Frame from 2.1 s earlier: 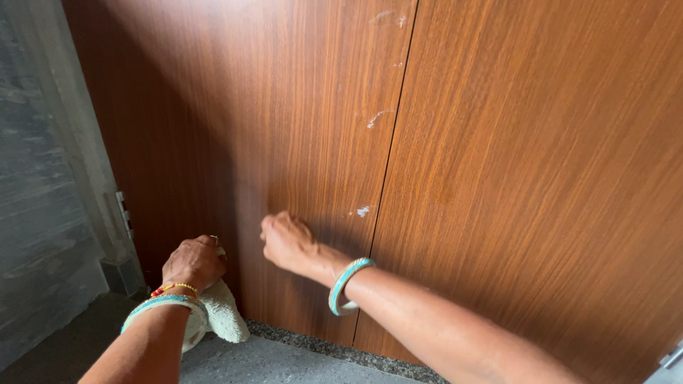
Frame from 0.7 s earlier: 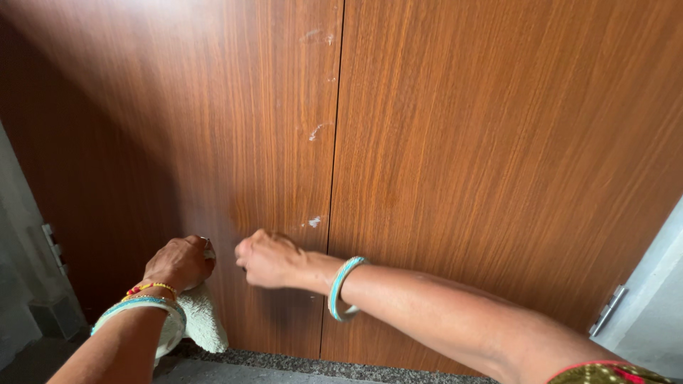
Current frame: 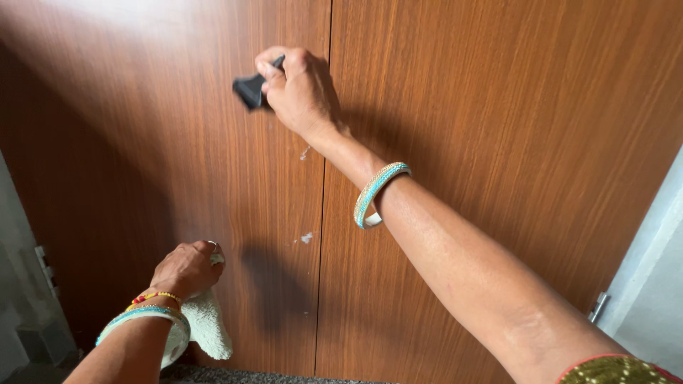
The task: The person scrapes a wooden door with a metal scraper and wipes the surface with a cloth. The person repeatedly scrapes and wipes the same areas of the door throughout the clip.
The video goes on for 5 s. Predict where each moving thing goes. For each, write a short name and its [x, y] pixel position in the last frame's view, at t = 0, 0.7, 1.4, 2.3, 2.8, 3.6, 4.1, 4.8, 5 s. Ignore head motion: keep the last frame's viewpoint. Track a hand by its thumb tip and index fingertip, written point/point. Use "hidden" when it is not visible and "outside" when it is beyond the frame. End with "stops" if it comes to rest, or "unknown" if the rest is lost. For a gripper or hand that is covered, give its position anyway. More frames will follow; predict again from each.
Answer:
black scraper brush: [256, 86] [279, 239] [294, 167] [328, 269] [338, 228] [348, 203] [358, 261] [406, 100] [383, 196]
pale green cloth: [206, 319] [250, 323] [246, 320] [273, 310] [279, 324] [298, 291] [285, 302] [304, 280] [301, 284]
left hand: [216, 265]/[217, 256] [257, 265]/[257, 262] [257, 269]/[259, 260] [293, 263]/[293, 251] [297, 280]/[297, 266] [324, 242]/[319, 237] [311, 255]/[304, 251] [332, 235]/[329, 227] [327, 238]/[325, 231]
right hand: [264, 68]/[259, 70] [296, 264]/[292, 265] [303, 137]/[301, 147] [328, 292]/[338, 298] [344, 215]/[352, 226] [360, 230]/[351, 225] [370, 252]/[377, 264] [406, 134]/[396, 123] [393, 228]/[385, 220]

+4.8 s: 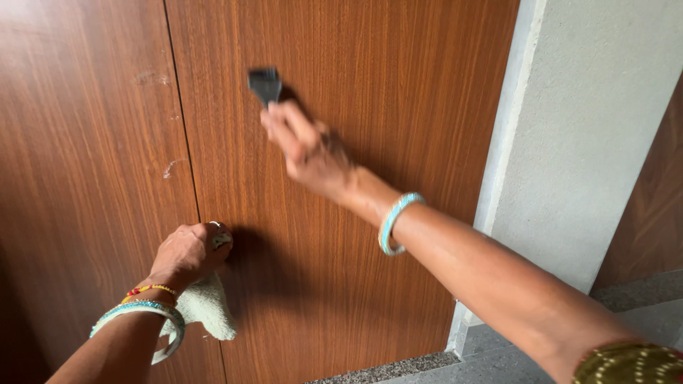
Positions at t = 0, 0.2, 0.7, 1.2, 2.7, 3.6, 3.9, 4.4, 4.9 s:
black scraper brush: [268, 94] [269, 195] [289, 256] [313, 40] [373, 75] [361, 263] [371, 158] [395, 134] [380, 284]
pale green cloth: [204, 303] [201, 308] [225, 308] [244, 308] [245, 271] [276, 293] [282, 284] [312, 259] [310, 262]
left hand: [228, 246]/[225, 238] [224, 250]/[222, 244] [246, 255]/[244, 245] [267, 257]/[266, 249] [277, 229]/[281, 209] [302, 256]/[301, 240] [311, 245]/[305, 232] [338, 219]/[339, 210] [335, 223]/[334, 217]
right hand: [277, 129]/[263, 118] [285, 225]/[275, 219] [295, 241]/[287, 244] [324, 64]/[315, 51] [368, 97]/[367, 81] [374, 261]/[364, 258] [391, 152]/[379, 148] [400, 170]/[393, 155] [404, 288]/[386, 281]

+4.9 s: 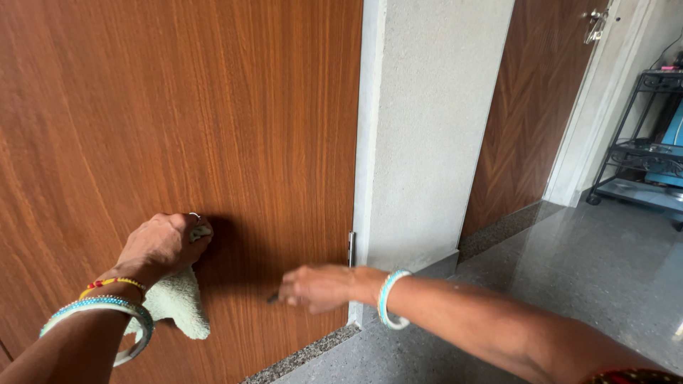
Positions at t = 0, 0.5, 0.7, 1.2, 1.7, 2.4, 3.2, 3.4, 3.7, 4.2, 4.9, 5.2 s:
black scraper brush: [274, 298] [264, 138] [278, 62] [279, 218] [291, 275] [303, 76] [313, 298] [306, 273] [315, 198] [323, 118] [323, 259] [328, 303]
pale green cloth: [176, 298] [189, 290] [193, 286] [199, 296] [205, 305] [215, 285] [217, 303] [218, 304] [220, 295] [224, 292] [245, 308] [244, 317]
left hand: [204, 240]/[204, 232] [220, 233]/[219, 206] [223, 230]/[224, 200] [234, 242]/[235, 201] [241, 256]/[244, 223] [243, 231]/[239, 209] [250, 256]/[258, 222] [250, 255]/[260, 223] [255, 247]/[264, 213] [261, 241]/[272, 209] [277, 263]/[289, 234] [275, 278]/[290, 248]
right hand: [302, 295]/[282, 292] [286, 133]/[272, 126] [292, 86]/[281, 68] [306, 249]/[287, 237] [313, 269]/[295, 270] [317, 106]/[307, 87] [348, 310]/[322, 305] [340, 280]/[313, 275] [330, 195]/[318, 192] [331, 149]/[326, 128] [347, 295]/[328, 274] [359, 324]/[337, 311]

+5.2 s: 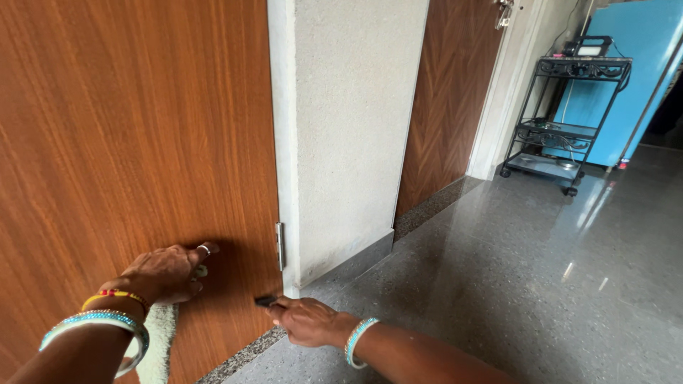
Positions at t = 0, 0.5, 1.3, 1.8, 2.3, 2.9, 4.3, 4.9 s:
black scraper brush: [267, 302] [267, 223] [209, 142] [227, 327] [219, 314] outside outside [6, 339]
pale green cloth: [158, 337] [152, 330] [101, 342] [103, 373] outside outside outside outside
left hand: [196, 284]/[214, 246] [196, 279]/[210, 244] [147, 287]/[164, 253] [142, 320]/[162, 297] [85, 374]/[112, 342] outside outside outside
right hand: [303, 319]/[279, 308] [274, 217]/[266, 214] [216, 196]/[207, 170] [237, 337]/[227, 335] [224, 305]/[221, 306] [6, 363]/[12, 347] outside [87, 353]/[82, 325]

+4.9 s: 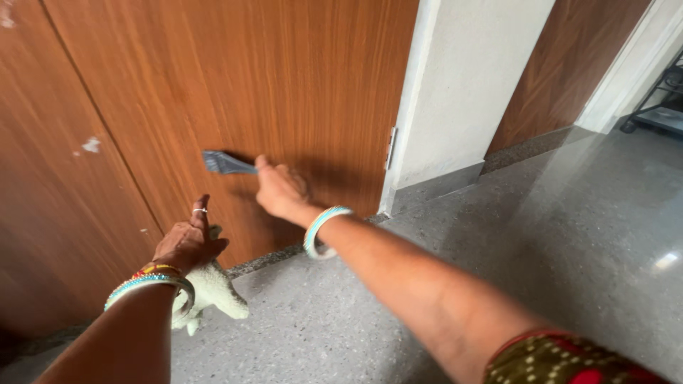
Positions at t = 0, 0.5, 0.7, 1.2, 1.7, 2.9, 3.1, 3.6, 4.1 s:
black scraper brush: [233, 165] [362, 144] [355, 160] [207, 191] [269, 180] [235, 168] [304, 161] [304, 144] [217, 157]
pale green cloth: [207, 291] [261, 266] [266, 272] [234, 306] [213, 347] [194, 310] [206, 295] [209, 295] [192, 294]
left hand: [227, 240]/[199, 190] [270, 221]/[233, 177] [271, 226]/[234, 182] [240, 255]/[190, 210] [219, 288]/[163, 241] [208, 256]/[202, 236] [219, 242]/[216, 228] [222, 241]/[217, 227] [202, 239]/[196, 225]
right hand: [271, 186]/[266, 170] [375, 165]/[377, 160] [353, 184]/[362, 176] [220, 220]/[229, 201] [272, 216]/[273, 202] [260, 193]/[260, 187] [318, 186]/[320, 179] [295, 187]/[303, 175] [240, 192]/[242, 175]

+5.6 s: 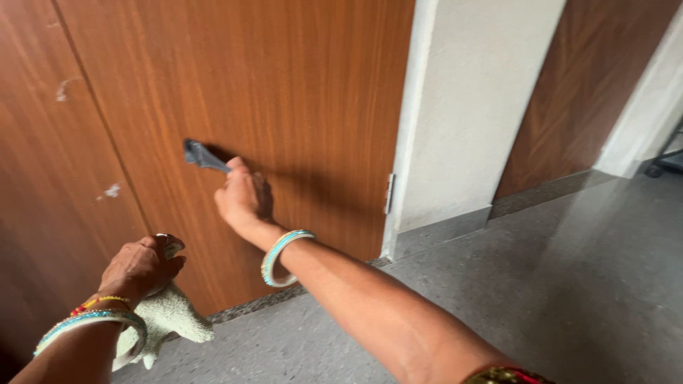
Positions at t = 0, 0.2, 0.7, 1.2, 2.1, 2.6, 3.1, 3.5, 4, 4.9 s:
black scraper brush: [208, 159] [270, 142] [338, 122] [112, 177] [333, 108] [238, 99] [71, 148] [189, 103] [328, 82] [74, 99]
pale green cloth: [165, 317] [181, 301] [201, 288] [148, 314] [182, 292] [154, 300] [115, 320] [141, 302] [180, 274] [112, 291]
left hand: [182, 259]/[178, 244] [197, 246]/[193, 231] [216, 235]/[208, 218] [158, 253]/[149, 243] [190, 233]/[182, 209] [164, 240]/[149, 206] [124, 254]/[100, 226] [152, 239]/[134, 198] [185, 211]/[166, 168] [99, 219]/[74, 184]
right hand: [226, 189]/[229, 172] [284, 170]/[288, 159] [317, 152]/[338, 138] [120, 218]/[131, 197] [321, 135]/[335, 122] [222, 142]/[239, 125] [98, 174]/[101, 168] [218, 126]/[218, 121] [316, 113]/[324, 108] [96, 105]/[102, 114]

